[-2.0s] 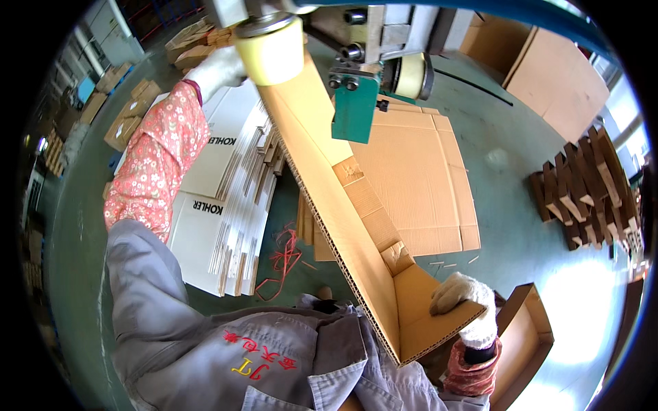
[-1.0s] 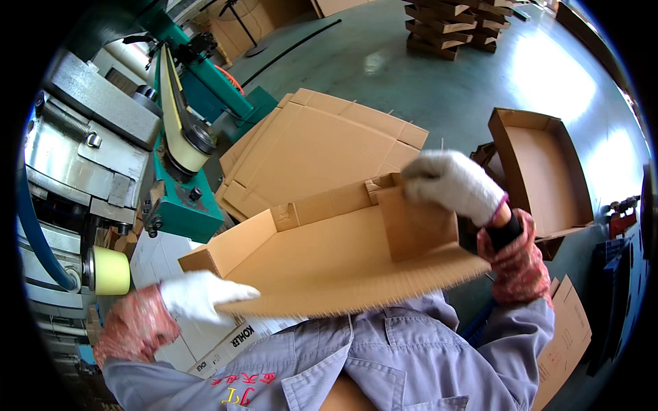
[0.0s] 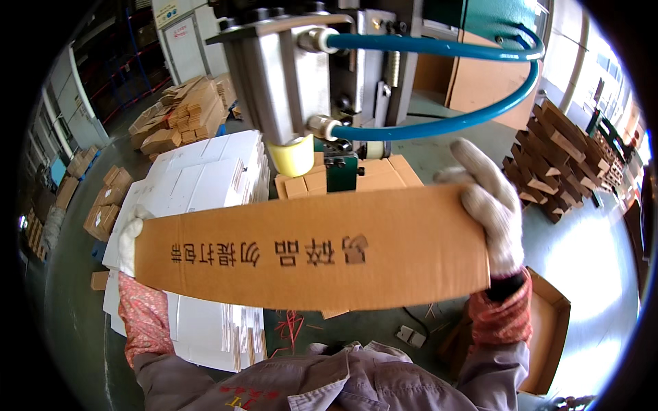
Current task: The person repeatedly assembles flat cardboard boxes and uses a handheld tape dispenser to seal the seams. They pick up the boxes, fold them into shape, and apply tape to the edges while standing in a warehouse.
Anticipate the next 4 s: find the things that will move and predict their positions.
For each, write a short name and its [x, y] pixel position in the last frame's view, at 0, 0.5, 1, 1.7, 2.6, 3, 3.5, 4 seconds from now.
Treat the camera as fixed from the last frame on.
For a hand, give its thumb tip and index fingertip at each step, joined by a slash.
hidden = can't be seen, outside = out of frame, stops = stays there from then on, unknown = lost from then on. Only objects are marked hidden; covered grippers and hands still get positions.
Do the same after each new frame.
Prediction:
brown cardboard box: [314, 250] [270, 203] [280, 214] [428, 206] [496, 326] [556, 338] [534, 337] [544, 318]
brown cardboard box: [365, 180] [365, 180] [365, 180] [365, 180] [365, 180] [365, 180] [365, 180] [400, 230]
left hand: [138, 220]/[150, 218] [124, 143]/[130, 138] [128, 152]/[137, 145] [297, 118]/[307, 126] [512, 301]/[493, 305] [556, 321]/[544, 316] [445, 293]/[443, 286] [301, 308]/[301, 309]
right hand: [472, 196]/[459, 151] [409, 120]/[409, 90] [420, 157]/[426, 137] [588, 176]/[571, 167] [595, 356]/[593, 348] outside [557, 359]/[568, 363] [463, 250]/[465, 249]

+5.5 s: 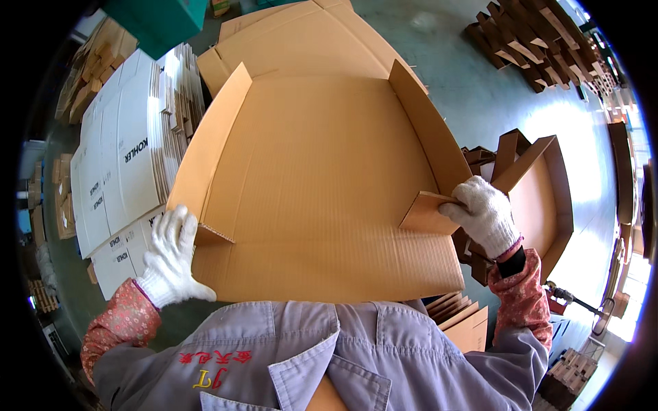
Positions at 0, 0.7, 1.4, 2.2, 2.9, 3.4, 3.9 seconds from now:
brown cardboard box: [319, 185] [303, 184] [298, 135] [168, 106] [158, 103] [275, 69] [379, 48]
left hand: [209, 294]/[185, 215] [160, 247]/[154, 231] [107, 144]/[120, 126] unknown
right hand: [447, 209]/[459, 205] [424, 257]/[425, 226] [484, 141]/[470, 121] unknown

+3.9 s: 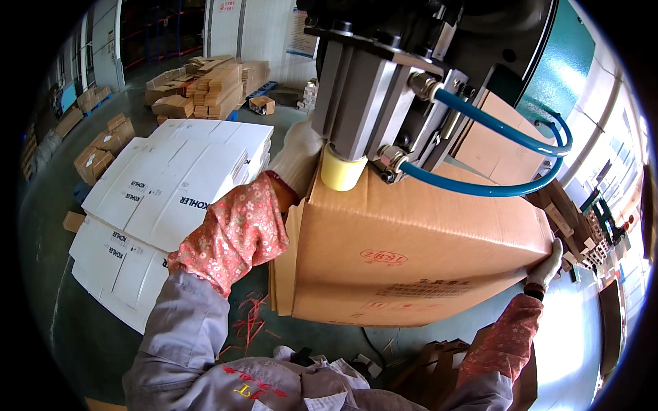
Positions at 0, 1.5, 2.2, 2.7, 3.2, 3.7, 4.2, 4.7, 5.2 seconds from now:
brown cardboard box: [411, 252] [257, 256] [283, 312] [306, 290] [307, 278] [279, 219] [273, 207] [319, 249] [407, 247]
left hand: [336, 125]/[339, 131] [357, 354]/[324, 346] [224, 299]/[250, 273] [286, 244]/[292, 242] [217, 170]/[231, 173] [128, 126]/[123, 139] [167, 109]/[165, 105] [174, 149]/[192, 141] [332, 135]/[348, 139]
right hand: [558, 242]/[550, 234] [354, 338]/[353, 326] [397, 330]/[406, 324] [416, 320]/[427, 298] [433, 302]/[432, 280] [443, 183]/[434, 156] [430, 147]/[439, 127] [518, 268]/[494, 236] [572, 274]/[556, 259]

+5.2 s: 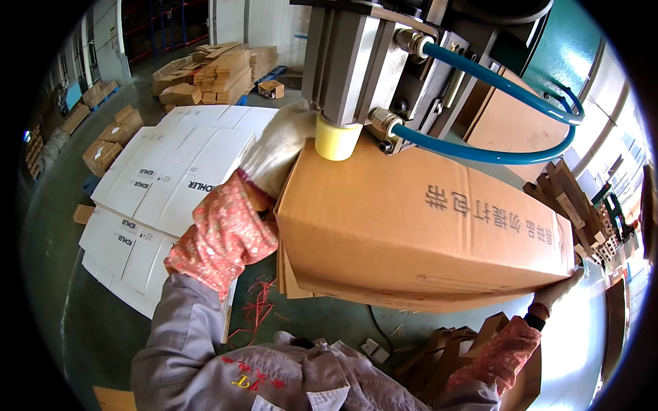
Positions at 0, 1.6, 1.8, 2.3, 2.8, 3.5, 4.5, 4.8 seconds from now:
brown cardboard box: [416, 231] [507, 385] [507, 390] [503, 391] [520, 374] stops
brown cardboard box: [293, 285] [293, 285] [293, 285] [293, 285] [381, 245] [394, 245] [348, 316] [350, 314]
left hand: [332, 112]/[349, 117] [531, 329]/[534, 319] [519, 360]/[523, 340] [444, 368]/[444, 349] [283, 286]/[271, 280] [166, 217]/[182, 198] [220, 346]/[240, 290] [225, 352]/[239, 308]
right hand: [582, 268]/[567, 252] outside outside outside [437, 268]/[444, 268] [527, 261]/[522, 249] [427, 351]/[435, 351] [428, 345]/[438, 344]

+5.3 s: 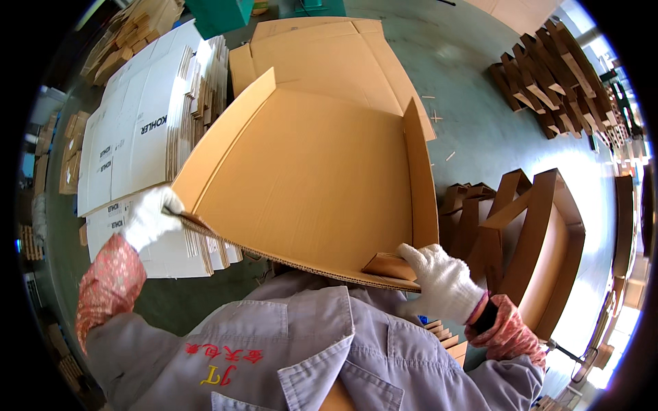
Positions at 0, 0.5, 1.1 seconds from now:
brown cardboard box: [314, 190] [323, 199] [178, 97]
left hand: [179, 226]/[177, 211] [48, 198]/[65, 144] unknown
right hand: [405, 290]/[406, 251] [576, 199]/[559, 138] outside

